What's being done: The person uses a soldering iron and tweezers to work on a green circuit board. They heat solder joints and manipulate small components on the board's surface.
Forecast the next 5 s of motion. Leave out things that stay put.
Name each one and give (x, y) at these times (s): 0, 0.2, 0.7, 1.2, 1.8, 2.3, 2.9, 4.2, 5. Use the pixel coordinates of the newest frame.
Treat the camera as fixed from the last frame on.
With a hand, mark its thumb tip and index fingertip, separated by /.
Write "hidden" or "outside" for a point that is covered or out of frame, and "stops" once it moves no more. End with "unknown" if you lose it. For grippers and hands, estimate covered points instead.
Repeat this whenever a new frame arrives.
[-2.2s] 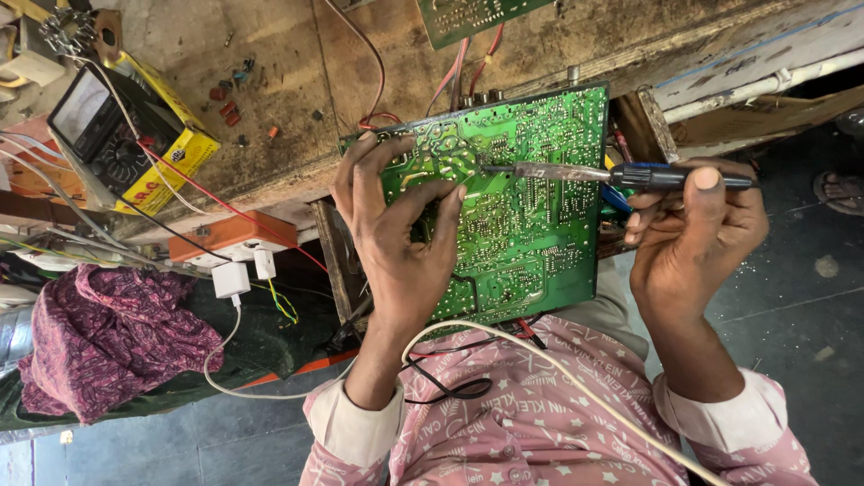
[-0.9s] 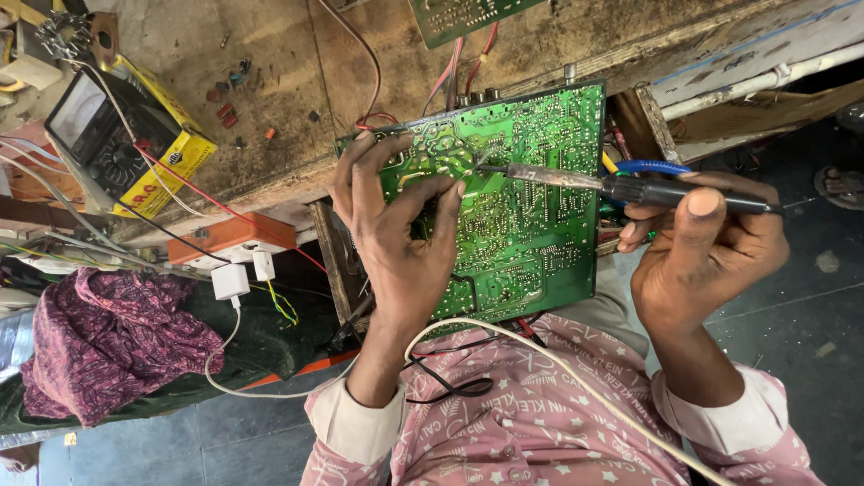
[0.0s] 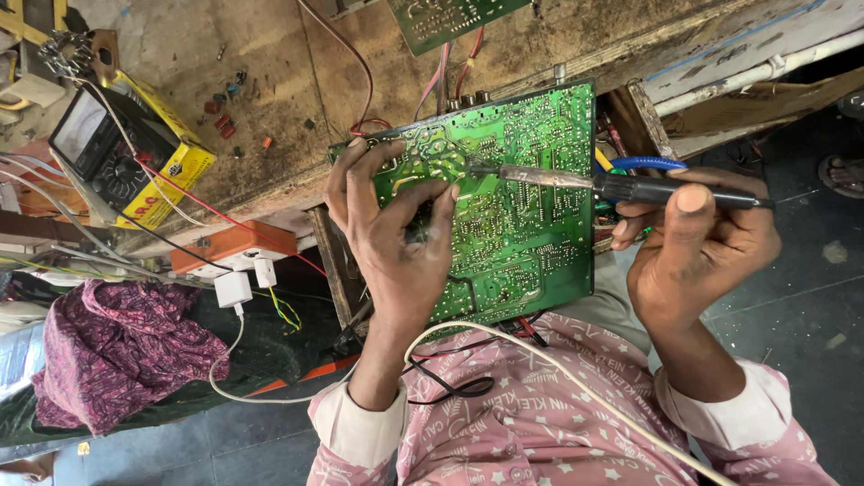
black-handled soldering iron: (613, 186) (613, 186) (616, 187) (616, 186) (615, 181) (615, 174) (616, 178) (617, 180) (687, 186)
short piece of thin solder wire: (460, 180) (460, 180) (460, 180) (461, 180) (463, 181) (465, 181) (464, 182) (464, 181) (529, 243)
left hand: (451, 196)/(442, 191) (450, 194)/(441, 189) (450, 198)/(440, 191) (448, 197)/(441, 189) (451, 198)/(442, 192) (455, 196)/(445, 193) (456, 195)/(445, 192) (453, 198)/(444, 190) (473, 245)/(463, 239)
right hand: (693, 198)/(682, 192) (696, 196)/(683, 191) (702, 197)/(689, 189) (702, 193)/(686, 191) (698, 184)/(681, 186) (702, 171)/(677, 184) (698, 182)/(680, 180) (701, 185)/(683, 183) (766, 214)/(793, 187)

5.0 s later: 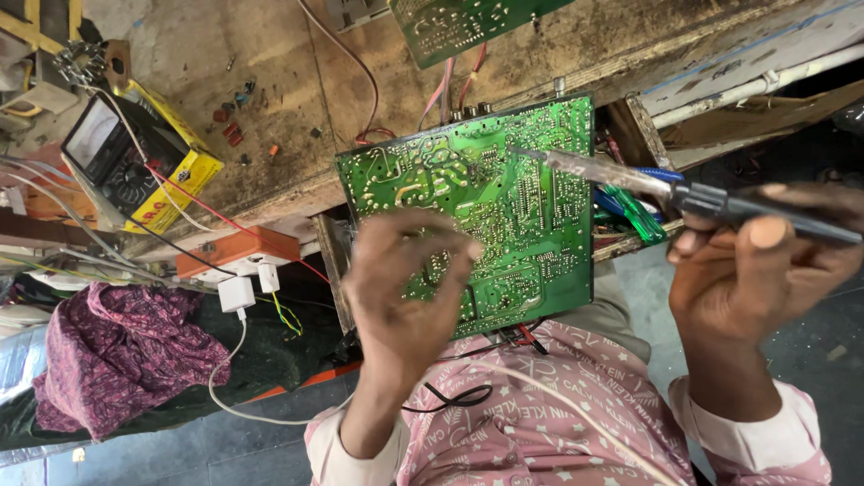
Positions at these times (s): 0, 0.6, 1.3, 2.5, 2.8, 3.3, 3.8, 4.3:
black-handled soldering iron: (683, 196) (582, 238) (589, 213) (619, 171) stops
short piece of thin solder wire: (530, 249) (585, 302) (555, 282) (459, 169) (460, 170) hidden hidden hidden
left hand: (475, 251)/(465, 245) (568, 317)/(566, 294) (536, 302)/(534, 285) (450, 179)/(439, 178) (450, 179)/(442, 178) (449, 161)/(443, 155) stops
right hand: (759, 224)/(785, 198) (603, 296)/(638, 258) (584, 268)/(633, 231) (696, 173)/(679, 164) stops

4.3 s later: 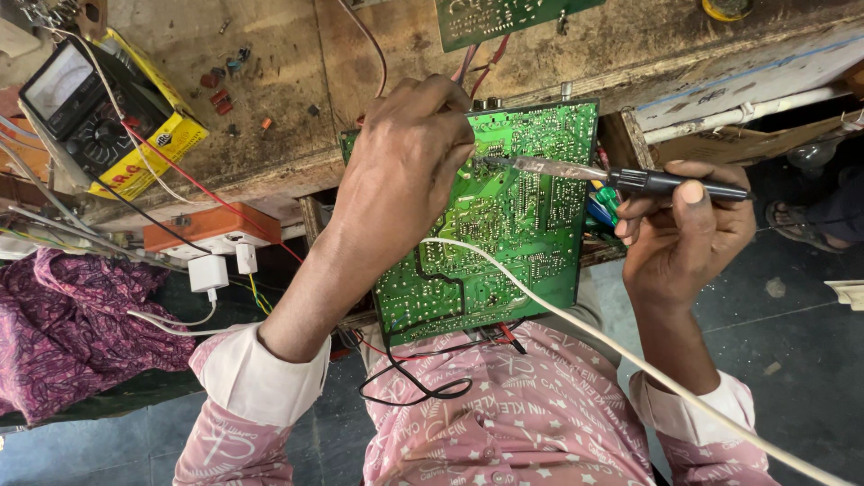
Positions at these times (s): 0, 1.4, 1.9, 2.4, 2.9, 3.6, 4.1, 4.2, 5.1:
left hand: (467, 149)/(464, 139) (464, 148)/(459, 141) (465, 154)/(459, 144) (470, 187)/(464, 179) (472, 188)/(469, 176) (475, 184)/(476, 173) (476, 175)/(474, 165) stops
right hand: (693, 190)/(681, 179) (695, 209)/(681, 189) (693, 208)/(680, 190) (702, 207)/(690, 194) (695, 202)/(681, 195) (695, 203)/(683, 193) (694, 204)/(682, 193) (695, 206)/(683, 194) (691, 205)/(675, 193)

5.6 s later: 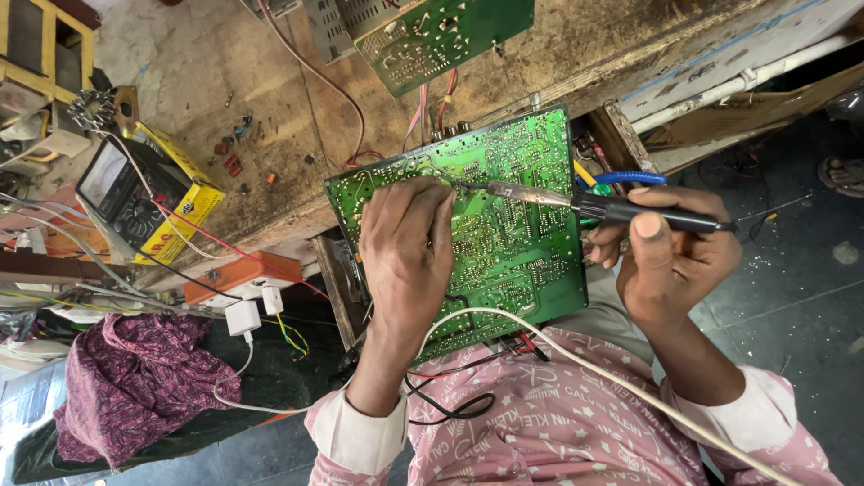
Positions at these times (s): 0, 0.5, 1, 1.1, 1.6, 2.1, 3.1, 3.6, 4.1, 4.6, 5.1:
black-handled soldering iron: (589, 205) (591, 203) (595, 204) (595, 203) (592, 200) (591, 200) (593, 201) (591, 202) (593, 221) (544, 248) (571, 224)
short piece of thin solder wire: (458, 189) (455, 190) (458, 191) (458, 191) (458, 189) (459, 188) (456, 190) (444, 206) (488, 252) (533, 300) (479, 243)
left hand: (450, 201)/(442, 191) (448, 201)/(440, 193) (448, 204)/(443, 193) (450, 203)/(445, 194) (448, 199)/(441, 189) (448, 197)/(444, 188) (447, 201)/(440, 192) (432, 216)/(424, 208) (507, 299)/(503, 291) (517, 313)/(512, 300) (458, 268)/(452, 254)
right hand: (648, 222)/(645, 203) (651, 222)/(648, 203) (657, 218)/(652, 201) (658, 218)/(653, 202) (658, 212)/(648, 198) (657, 210)/(648, 196) (659, 211)/(650, 197) (659, 214)/(650, 200) (635, 280)/(647, 243) (553, 302)/(579, 268) (620, 261)/(628, 229)

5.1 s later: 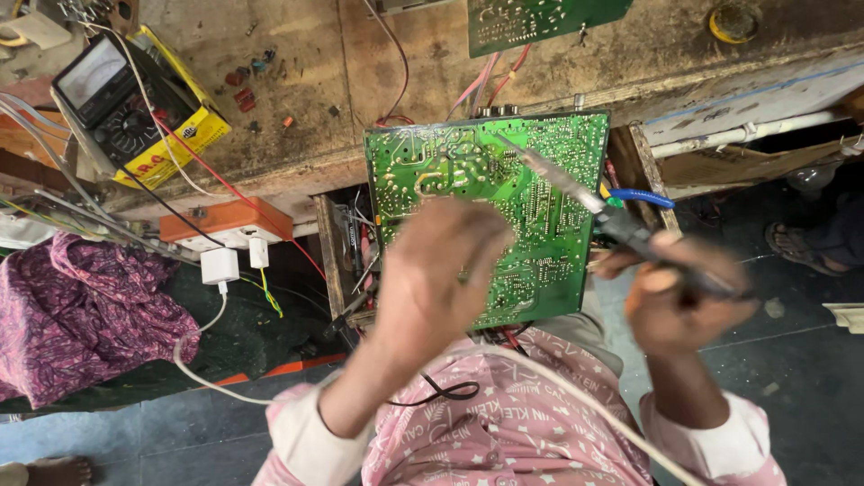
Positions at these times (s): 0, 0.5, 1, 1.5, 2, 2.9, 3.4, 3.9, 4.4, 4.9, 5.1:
black-handled soldering iron: (614, 220) (640, 115) (628, 110) (627, 109) (631, 115) (642, 126) (648, 138) (651, 139) (665, 165) (640, 207) (633, 210)
short piece of thin solder wire: (522, 223) (480, 158) (482, 160) (486, 162) (489, 161) (496, 162) stops
left hand: (505, 241)/(503, 227) (470, 173)/(465, 166) (474, 168)/(469, 163) (476, 173)/(471, 166) (479, 170)/(475, 166) (486, 171)/(479, 169) (487, 173)/(483, 170) stops
right hand: (657, 263)/(673, 233) (729, 101)/(722, 100) (718, 84)/(701, 95) (713, 74)/(693, 91) (713, 90)/(700, 93) (718, 107)/(698, 108) (720, 124)/(699, 127) (721, 128)/(697, 127) (749, 159)/(733, 152) (707, 232)/(700, 215) (697, 231)/(692, 217)

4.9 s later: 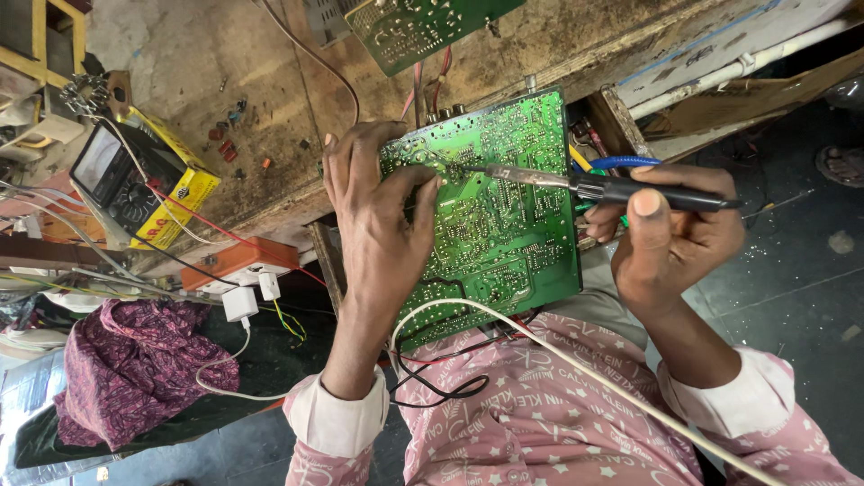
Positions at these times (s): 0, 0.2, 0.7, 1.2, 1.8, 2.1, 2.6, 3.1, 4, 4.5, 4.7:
black-handled soldering iron: (586, 186) (582, 190) (573, 189) (569, 191) (571, 189) (569, 192) (564, 204) (564, 203) (570, 195) (576, 184) (576, 184)
right hand: (651, 201)/(652, 182) (644, 201)/(646, 185) (631, 204)/(637, 184) (627, 209)/(633, 188) (628, 203)/(634, 184) (625, 209)/(633, 190) (612, 228)/(625, 204) (615, 227)/(625, 202) (626, 215)/(632, 191) (639, 198)/(638, 177) (639, 198)/(638, 178)

